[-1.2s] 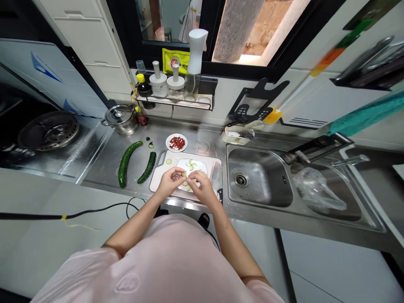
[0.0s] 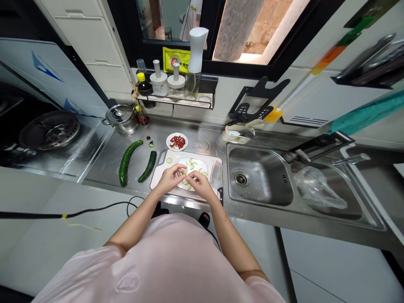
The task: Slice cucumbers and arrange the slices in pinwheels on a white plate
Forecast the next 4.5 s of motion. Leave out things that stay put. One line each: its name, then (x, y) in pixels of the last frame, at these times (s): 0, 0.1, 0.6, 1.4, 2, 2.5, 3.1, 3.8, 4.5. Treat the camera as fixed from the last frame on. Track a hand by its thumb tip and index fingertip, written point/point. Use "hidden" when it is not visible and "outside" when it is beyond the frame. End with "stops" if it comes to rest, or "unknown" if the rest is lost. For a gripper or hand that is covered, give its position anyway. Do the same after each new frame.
left hand: (184, 175)/(186, 168) (184, 173)/(186, 166) (180, 168)/(182, 163) (179, 169)/(181, 167) (179, 168)/(181, 166) (180, 168)/(181, 166) (180, 168)/(181, 166) (180, 168)/(181, 166) (168, 162)/(166, 159)
right hand: (187, 177)/(188, 181) (186, 176)/(187, 179) (183, 171)/(183, 173) (183, 171)/(184, 170) (183, 173)/(182, 171) (183, 173)/(183, 172) (183, 173)/(183, 173) (183, 173)/(183, 169) (202, 178)/(201, 175)

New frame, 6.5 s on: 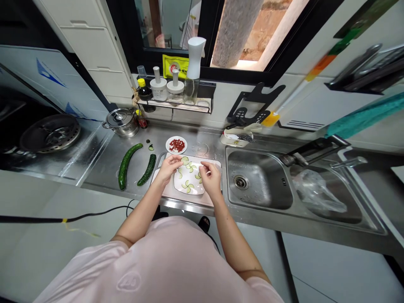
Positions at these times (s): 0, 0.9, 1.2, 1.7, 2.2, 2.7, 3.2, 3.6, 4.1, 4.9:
thin cucumber slice: (184, 160) (188, 162) (188, 163) (187, 164) (181, 161) (180, 161) (178, 161) (179, 161) (179, 169) (180, 172)
left hand: (184, 163)/(181, 159) (182, 159)/(185, 162) (183, 159)/(193, 168) (184, 160)/(188, 165) (186, 165)/(182, 162) (187, 164)/(180, 161) (186, 163)/(179, 159) (185, 164)/(180, 157) (179, 170)/(177, 167) (177, 173)/(177, 171)
right hand: (201, 167)/(200, 164) (192, 159)/(190, 162) (191, 159)/(190, 162) (191, 161)/(190, 164) (190, 161)/(190, 164) (190, 161)/(190, 164) (190, 161)/(189, 164) (190, 160)/(189, 163) (185, 167)/(185, 169) (184, 171)/(185, 173)

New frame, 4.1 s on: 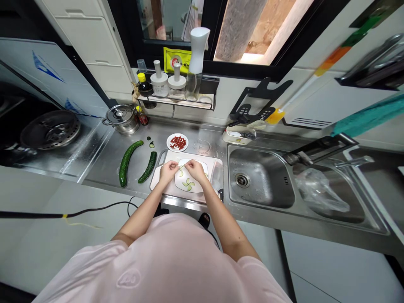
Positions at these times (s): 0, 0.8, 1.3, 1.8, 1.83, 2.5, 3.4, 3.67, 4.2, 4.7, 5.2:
right hand: (186, 165)/(186, 167) (185, 169)/(186, 170) (186, 169)/(187, 169) (187, 170)/(187, 170) (187, 170)/(187, 170) (187, 170)/(187, 170) (189, 171)/(189, 170) (188, 171)/(188, 171) (188, 172)/(187, 171) (191, 172)/(190, 172) (200, 176)/(198, 176)

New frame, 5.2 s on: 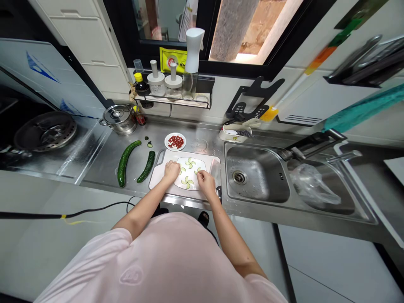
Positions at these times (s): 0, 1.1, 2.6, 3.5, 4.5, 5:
small chili piece: hidden hidden (172, 145) (192, 154) (189, 161) (190, 162)
left hand: (179, 168)/(179, 169) (171, 147)/(173, 147) (174, 143)/(174, 145) (190, 155)/(190, 157) (187, 162)/(187, 160) (188, 162)/(189, 160)
right hand: (199, 174)/(197, 174) (204, 176)/(202, 176) (203, 173)/(200, 174) (193, 156)/(190, 153) (193, 163)/(193, 164) (193, 163)/(193, 164)

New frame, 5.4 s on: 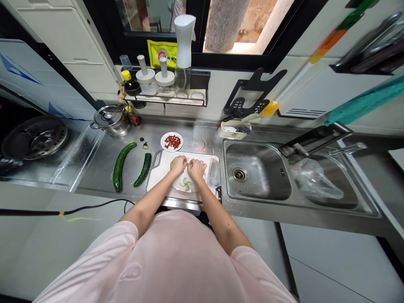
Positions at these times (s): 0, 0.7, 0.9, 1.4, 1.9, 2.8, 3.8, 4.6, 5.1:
small chili piece: hidden hidden hidden hidden hidden hidden (171, 142) (186, 159) (192, 173)
left hand: (187, 163)/(187, 162) (187, 163)/(186, 162) (187, 163)/(187, 162) (187, 163)/(186, 162) (186, 163)/(186, 161) (169, 151)/(170, 150) (172, 146)/(172, 146) (187, 159)/(185, 159) (192, 175)/(193, 172)
right hand: (190, 164)/(190, 165) (192, 164)/(191, 164) (191, 163)/(191, 164) (191, 163)/(191, 164) (192, 163)/(193, 164) (196, 172)/(196, 175) (202, 175)/(202, 178) (199, 174)/(199, 176) (195, 178)/(194, 178)

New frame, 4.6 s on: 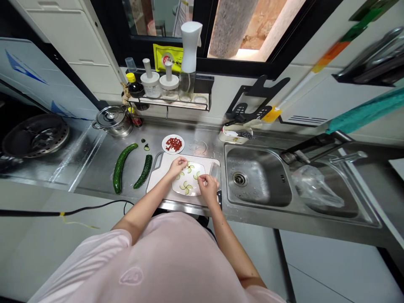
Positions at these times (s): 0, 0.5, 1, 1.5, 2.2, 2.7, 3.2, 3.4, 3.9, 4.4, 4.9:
small chili piece: (187, 162) (193, 176) (194, 179) (195, 180) (196, 179) (194, 176) (197, 177) stops
left hand: (188, 163)/(186, 162) (193, 179)/(194, 175) (194, 183)/(196, 179) (195, 184)/(196, 179) (196, 182)/(197, 178) (191, 179)/(194, 177) (193, 181)/(197, 178) stops
right hand: (200, 177)/(199, 180) (196, 182)/(195, 182) (195, 184)/(194, 185) (196, 185)/(194, 185) (197, 184)/(196, 185) (205, 177)/(204, 178) (201, 177)/(201, 178) stops

